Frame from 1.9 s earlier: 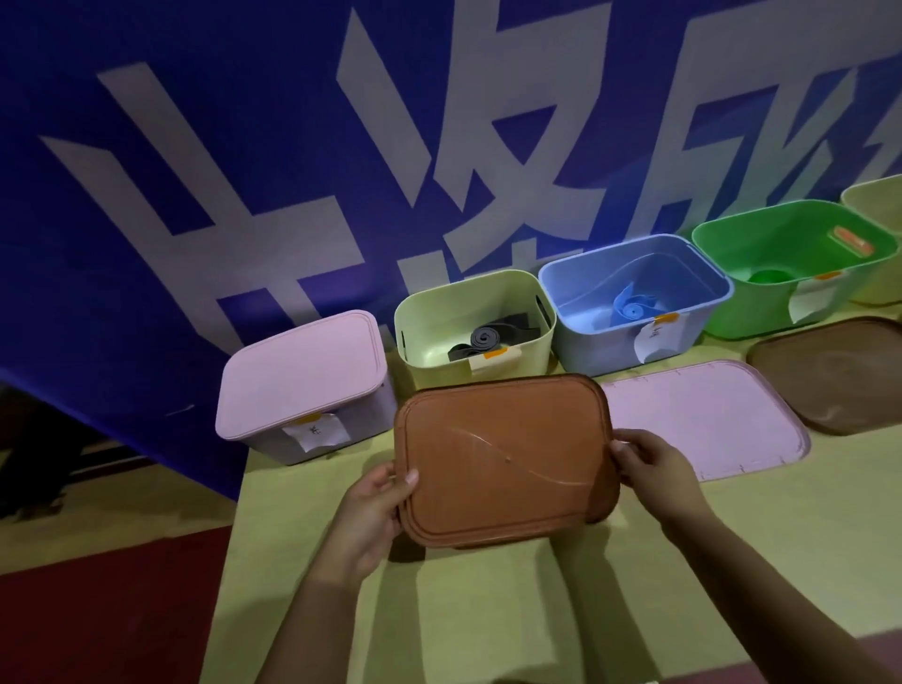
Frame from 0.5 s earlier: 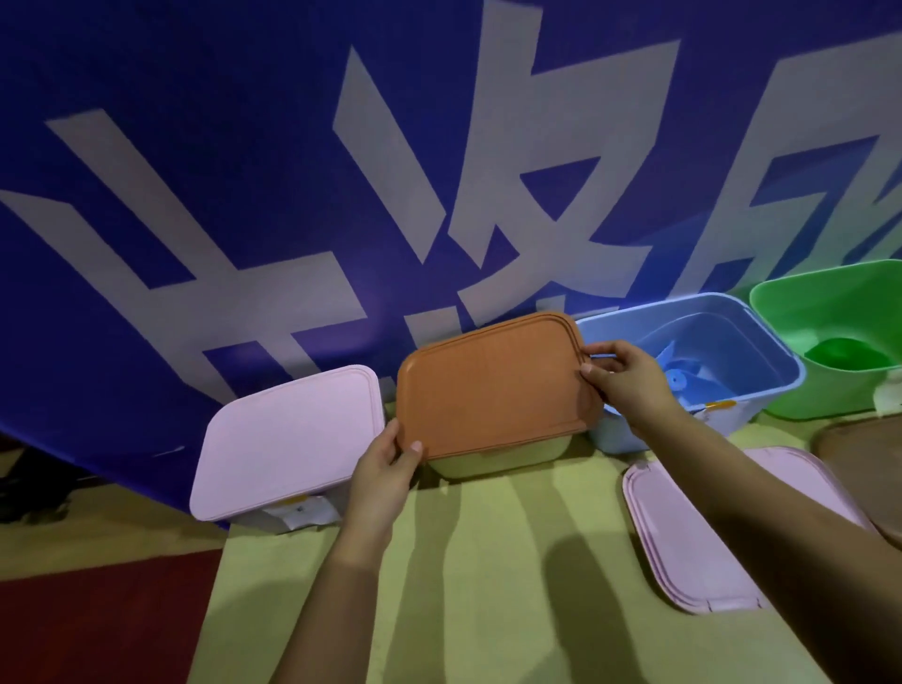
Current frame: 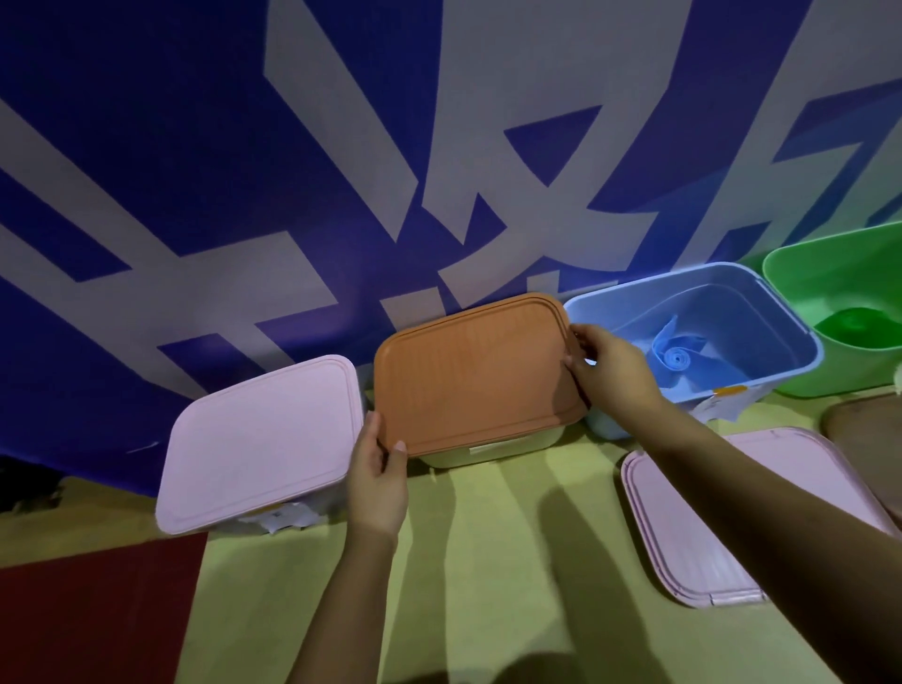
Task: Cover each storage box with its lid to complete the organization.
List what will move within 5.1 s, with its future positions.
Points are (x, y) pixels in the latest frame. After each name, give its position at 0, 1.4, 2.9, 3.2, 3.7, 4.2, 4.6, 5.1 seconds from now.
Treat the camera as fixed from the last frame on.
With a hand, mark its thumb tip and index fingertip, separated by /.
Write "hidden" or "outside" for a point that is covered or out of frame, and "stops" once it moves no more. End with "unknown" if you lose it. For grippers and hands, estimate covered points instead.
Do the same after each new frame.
orange-brown plastic lid: (479, 375) (469, 382) (463, 380) stops
pink plastic lid: (740, 522) (740, 522) (740, 522) (740, 522) (760, 516) (810, 545) (853, 465) (735, 322)
left hand: (398, 441)/(373, 410) (417, 468)/(430, 429) (431, 453)/(435, 420) (592, 487)/(607, 473) (682, 573)/(674, 529) (694, 570)/(708, 557) (699, 461)/(689, 484) (640, 384)/(610, 361)
right hand: (568, 353)/(571, 324) (570, 362)/(572, 360) (551, 398)/(546, 388) (777, 469)/(754, 443) (897, 554)/(891, 544) outside outside (856, 301)/(854, 259)

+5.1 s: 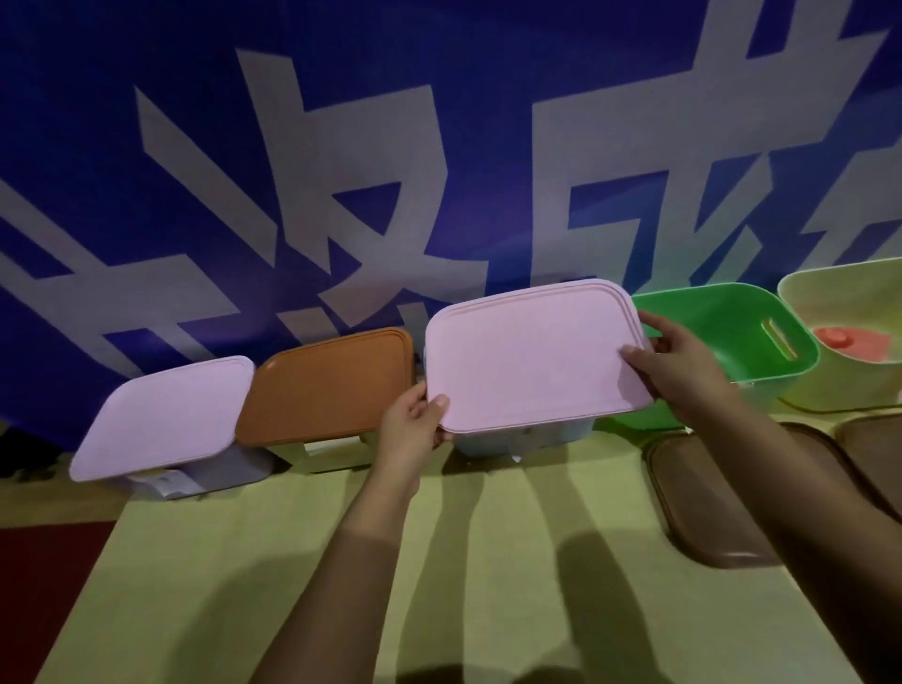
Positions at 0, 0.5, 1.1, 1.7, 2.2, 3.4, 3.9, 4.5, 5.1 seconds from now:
pink plastic lid: (536, 355) (521, 355) (512, 367) stops
brown plastic lid: (733, 501) (733, 501) (733, 501) (733, 501) (733, 501) (747, 469) (751, 449) (744, 326) (703, 328)
left hand: (442, 397)/(434, 379) (448, 430)/(437, 403) (450, 438)/(443, 409) (444, 432)/(446, 405) (469, 435)/(473, 409) (696, 479)/(705, 476) (698, 446)/(705, 438) (662, 349)/(632, 328) (677, 396)/(659, 354)
right hand: (619, 346)/(632, 312) (590, 340)/(609, 312) (588, 351)/(593, 343) (580, 360)/(589, 352) (633, 395)/(635, 366) outside (897, 445)/(898, 410) (878, 316)/(864, 312) (791, 314)/(780, 322)

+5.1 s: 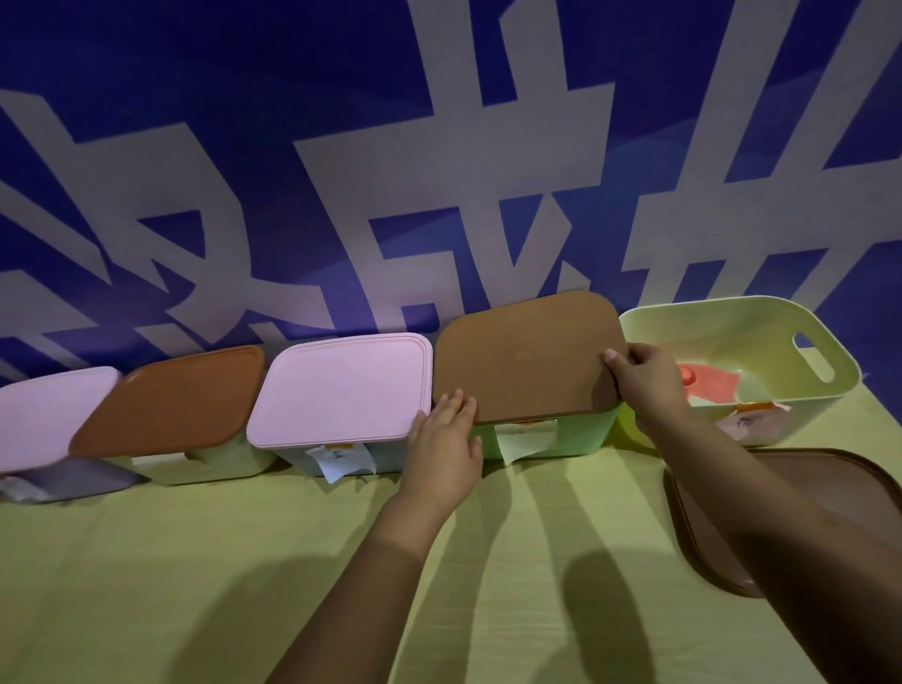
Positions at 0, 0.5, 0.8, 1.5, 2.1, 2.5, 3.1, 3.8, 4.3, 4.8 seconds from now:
brown plastic lid: (803, 515) (803, 515) (803, 515) (803, 515) (791, 512) (787, 470) (738, 330) (713, 345) (714, 349) (743, 362)
left hand: (474, 427)/(469, 383) (479, 428)/(476, 387) (490, 428)/(479, 381) (666, 466)/(687, 469) (693, 549)/(712, 506) (721, 443)/(726, 451) (655, 351)/(634, 313) (673, 391)/(679, 351) (643, 414)/(678, 372) (650, 425)/(699, 387)
right hand: (604, 349)/(602, 355) (608, 362)/(606, 347) (599, 363)/(593, 339) (845, 465)/(865, 436) outside outside (879, 359)/(870, 348) (847, 356)/(855, 352) (853, 363)/(863, 353) (888, 374)/(888, 365)

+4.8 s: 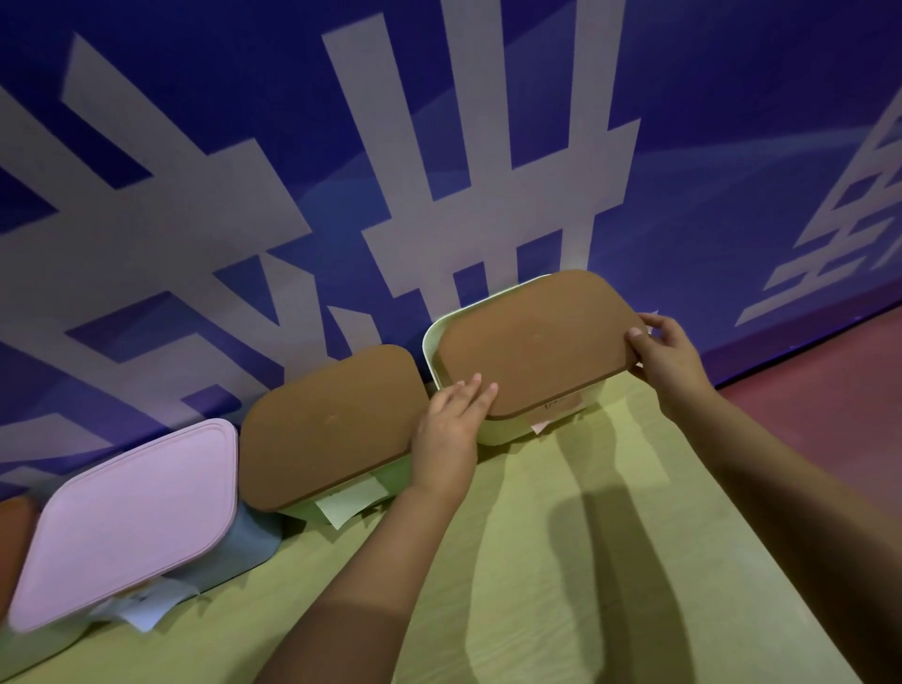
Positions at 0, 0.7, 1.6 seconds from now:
brown plastic lid: (540, 343) (526, 335) (512, 343)
left hand: (461, 438)/(490, 389) (463, 425)/(479, 387) (500, 421)/(467, 387)
right hand: (630, 328)/(633, 317) (629, 307)/(622, 295) (608, 330)/(613, 316)

